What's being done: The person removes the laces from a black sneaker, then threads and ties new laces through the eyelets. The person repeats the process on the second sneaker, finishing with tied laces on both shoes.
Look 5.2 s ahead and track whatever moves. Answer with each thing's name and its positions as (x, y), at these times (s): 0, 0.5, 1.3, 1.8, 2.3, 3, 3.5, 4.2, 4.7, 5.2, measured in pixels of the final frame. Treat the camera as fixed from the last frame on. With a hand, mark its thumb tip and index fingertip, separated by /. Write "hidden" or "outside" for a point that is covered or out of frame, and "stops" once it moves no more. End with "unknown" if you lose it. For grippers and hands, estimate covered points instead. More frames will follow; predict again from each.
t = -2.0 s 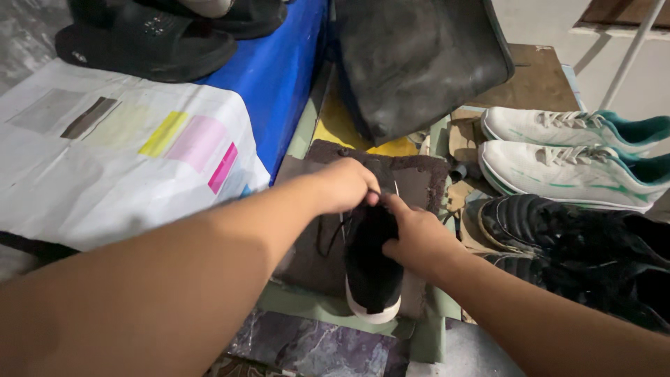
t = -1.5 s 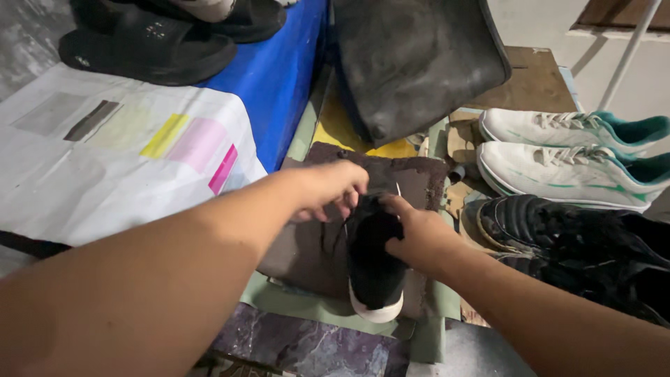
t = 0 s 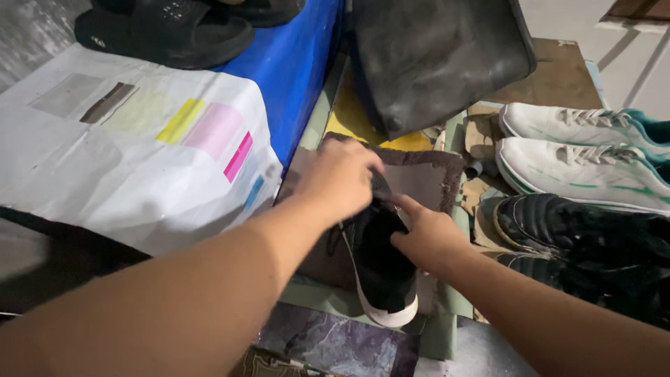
black sneaker with white sole: (381, 251) (384, 254) (388, 239) (376, 241) (373, 241) (371, 245) (376, 236) (382, 224) (380, 209) (412, 189)
black shoelace: (337, 232) (390, 211) (356, 206) (337, 200) (337, 200) (366, 208) (421, 191) (402, 184) (434, 161) (445, 132)
left hand: (364, 175)/(375, 169) (386, 214)/(381, 205) (346, 184)/(351, 175) (370, 238)/(348, 209) (351, 229)/(342, 214) (360, 232)/(345, 221) (357, 214)/(343, 217) (376, 202)/(364, 195) (363, 185)/(355, 184) (396, 159)/(387, 160)
right hand: (394, 238)/(388, 199) (388, 226)/(400, 204) (421, 228)/(423, 210) (397, 229)/(394, 199) (402, 231)/(386, 213) (385, 218)/(383, 216) (439, 169)/(433, 182) (398, 199)/(415, 195) (441, 140)/(435, 158) (436, 139)/(447, 112)

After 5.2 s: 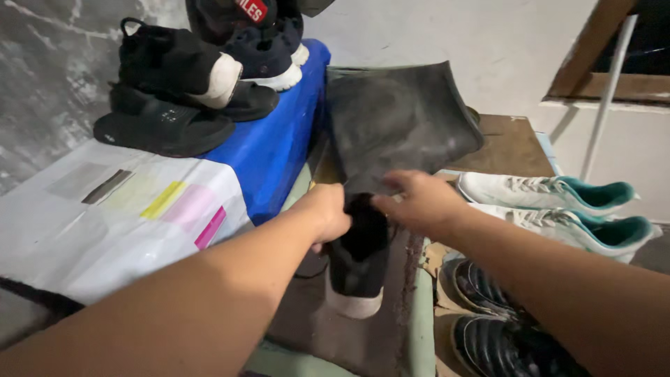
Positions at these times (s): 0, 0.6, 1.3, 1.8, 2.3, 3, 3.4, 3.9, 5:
black sneaker with white sole: (359, 247) (363, 249) (330, 258) (329, 255) (323, 259) (328, 258) (328, 269) (336, 269) (333, 272)
black shoelace: (372, 199) (366, 201) (348, 222) (327, 226) (327, 226) (323, 226) (325, 235) (331, 232) (312, 223)
left hand: (342, 221)/(337, 221) (338, 223)/(341, 214) (310, 244)/(315, 232) (302, 247)/(306, 224) (304, 253)/(327, 226) (306, 248)/(322, 238) (326, 256)/(332, 245) (334, 239)/(334, 246) (327, 203)/(331, 203)
right hand: (375, 203)/(387, 178) (374, 205)/(371, 206) (366, 232)/(374, 216) (353, 257)/(372, 231) (342, 266)/(341, 234) (347, 264)/(358, 238) (345, 261)/(353, 240) (351, 262)/(365, 251) (346, 264)/(363, 248)

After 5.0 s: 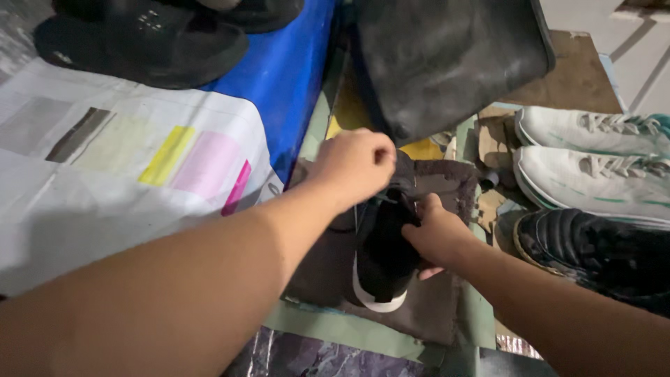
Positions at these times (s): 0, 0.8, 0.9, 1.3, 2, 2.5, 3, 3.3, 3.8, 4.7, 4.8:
black shoelace: (385, 191) (401, 202) (396, 194) (340, 222) (407, 198) (388, 188) (345, 178) (345, 178) (345, 178) (367, 195) (369, 196)
left hand: (386, 157)/(389, 156) (396, 191)/(399, 194) (388, 178)/(397, 184) (322, 154)/(327, 152) (390, 194)/(398, 192) (374, 179)/(379, 181) (383, 210)/(359, 191) (360, 212)/(358, 193) (355, 217)/(366, 202) (354, 219)/(360, 200) (356, 220)/(358, 196)
right hand: (404, 230)/(418, 208) (411, 227)/(420, 218) (415, 227)/(423, 214) (419, 227)/(429, 212) (407, 208)/(412, 199) (413, 209)/(419, 202) (410, 209)/(409, 188) (418, 210)/(401, 196) (423, 226)/(392, 202) (406, 231)/(387, 226) (409, 231)/(391, 221)

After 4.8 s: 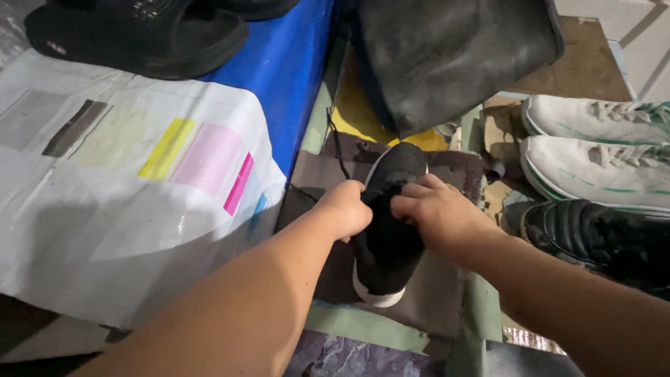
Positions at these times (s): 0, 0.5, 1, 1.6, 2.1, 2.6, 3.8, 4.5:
black sneaker with white sole: (386, 226) (392, 229) (394, 213) (412, 122) (388, 137) (427, 177) (392, 215) (392, 214)
black shoelace: (377, 191) (401, 201) (414, 183) (463, 73) (466, 133) (468, 129) (441, 219) (387, 182)
left hand: (360, 214)/(363, 190) (368, 210)/(369, 196) (377, 194)/(372, 184) (392, 101)/(386, 97) (371, 107)/(365, 103) (414, 149)/(408, 156) (376, 203)/(369, 193) (380, 205)/(381, 182)
right hand: (415, 225)/(397, 215) (411, 220)/(406, 228) (412, 185)/(407, 192) (451, 80)/(441, 93) (494, 108)/(489, 99) (461, 144)/(450, 139) (442, 229)/(453, 241) (413, 216)/(417, 179)

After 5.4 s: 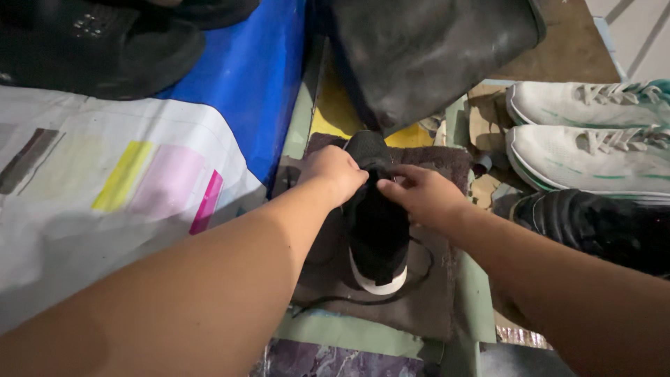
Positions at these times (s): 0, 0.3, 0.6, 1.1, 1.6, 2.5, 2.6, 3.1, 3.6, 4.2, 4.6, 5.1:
black sneaker with white sole: (375, 214) (373, 215) (371, 217) (367, 222) (380, 220) (387, 223) (387, 222) (389, 222) (397, 230) (390, 239) stops
black shoelace: (371, 174) (356, 170) (347, 183) (344, 180) (359, 170) (378, 183) (377, 184) (381, 177) (336, 137) (382, 160) (364, 163) (383, 185)
left hand: (365, 176)/(355, 175) (351, 167)/(351, 174) (347, 167)/(355, 174) (336, 169)/(335, 145) (365, 137)/(359, 151) (373, 187)/(373, 178) (368, 191)/(366, 181) (372, 188)/(372, 178) (300, 106)/(306, 111) (370, 153)/(360, 155) (366, 218)/(346, 178) (361, 214)/(359, 188)
right hand: (381, 186)/(390, 174) (373, 200)/(385, 178) (369, 207)/(382, 178) (380, 212)/(391, 190) (396, 214)/(415, 195) (391, 213)/(421, 200) (393, 213)/(421, 204) (396, 215)/(422, 207) (420, 225)/(439, 212) (400, 219)/(426, 218) (415, 183)/(409, 175) (394, 205)/(398, 190)

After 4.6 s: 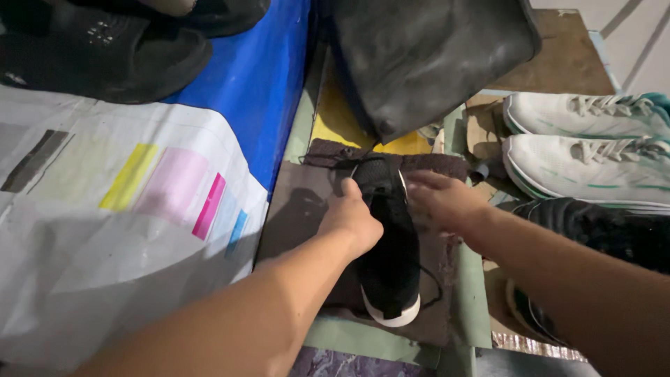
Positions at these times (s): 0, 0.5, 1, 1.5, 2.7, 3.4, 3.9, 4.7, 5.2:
black sneaker with white sole: (387, 239) (389, 242) (373, 210) (376, 214) (364, 226) (366, 231) (366, 223) (361, 228) (365, 247)
black shoelace: (364, 170) (383, 192) (390, 184) (397, 185) (427, 158) (440, 179) (395, 222) (430, 176) (396, 174)
left hand: (367, 224)/(347, 185) (362, 220)/(360, 194) (359, 187)/(369, 171) (364, 194)/(373, 181) (342, 200)/(354, 175) (345, 212)/(356, 181) (345, 203)/(351, 181) (343, 207)/(349, 179) (361, 207)/(357, 196)
right hand: (415, 190)/(409, 182) (394, 211)/(398, 197) (405, 183)/(395, 190) (419, 185)/(436, 203) (464, 159)/(436, 134) (473, 185)/(491, 155) (393, 236)/(396, 222) (467, 184)/(492, 157) (378, 218)/(408, 202)

